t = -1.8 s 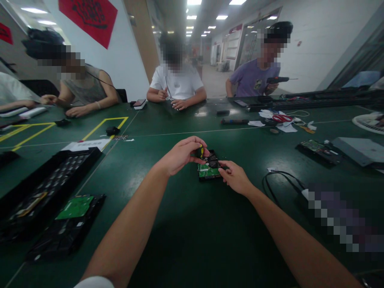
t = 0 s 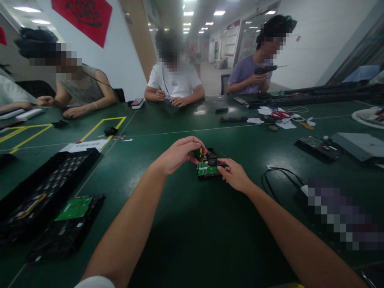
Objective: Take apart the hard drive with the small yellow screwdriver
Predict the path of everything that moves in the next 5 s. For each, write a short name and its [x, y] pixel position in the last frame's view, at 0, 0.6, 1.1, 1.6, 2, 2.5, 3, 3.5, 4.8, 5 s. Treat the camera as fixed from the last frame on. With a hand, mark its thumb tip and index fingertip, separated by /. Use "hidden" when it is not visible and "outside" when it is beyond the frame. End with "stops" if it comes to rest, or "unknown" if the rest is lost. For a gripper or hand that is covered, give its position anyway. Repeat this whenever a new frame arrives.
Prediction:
right hand: [219, 168]/[216, 160] [219, 168]/[217, 160] [220, 167]/[216, 160] [219, 167]/[216, 160] [219, 168]/[216, 160] [219, 167]/[216, 160] [219, 167]/[217, 160] [219, 167]/[217, 160] [224, 162]/[226, 154] [224, 162]/[225, 155]

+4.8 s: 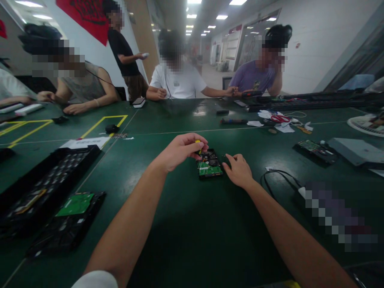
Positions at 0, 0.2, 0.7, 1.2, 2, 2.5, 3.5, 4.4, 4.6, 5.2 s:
small yellow and black screwdriver: [199, 147] [199, 147] [196, 146] [197, 147] [198, 147] [197, 146] [193, 146] [199, 145] [194, 142] [193, 142]
right hand: [225, 163]/[227, 155] [224, 163]/[225, 156] [226, 160]/[226, 156] [225, 161]/[223, 159] [223, 162]/[221, 162] [208, 171]/[208, 172] [221, 163]/[219, 159] [214, 166]/[215, 155] [212, 171]/[212, 159] [210, 181]/[209, 160]

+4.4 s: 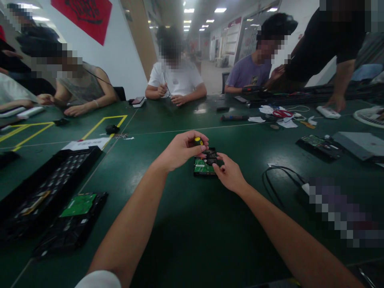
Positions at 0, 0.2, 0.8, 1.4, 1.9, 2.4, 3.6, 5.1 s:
right hand: [215, 164]/[216, 153] [213, 169]/[213, 157] [212, 179]/[210, 158] [211, 178]/[207, 162] [210, 177]/[205, 164] stops

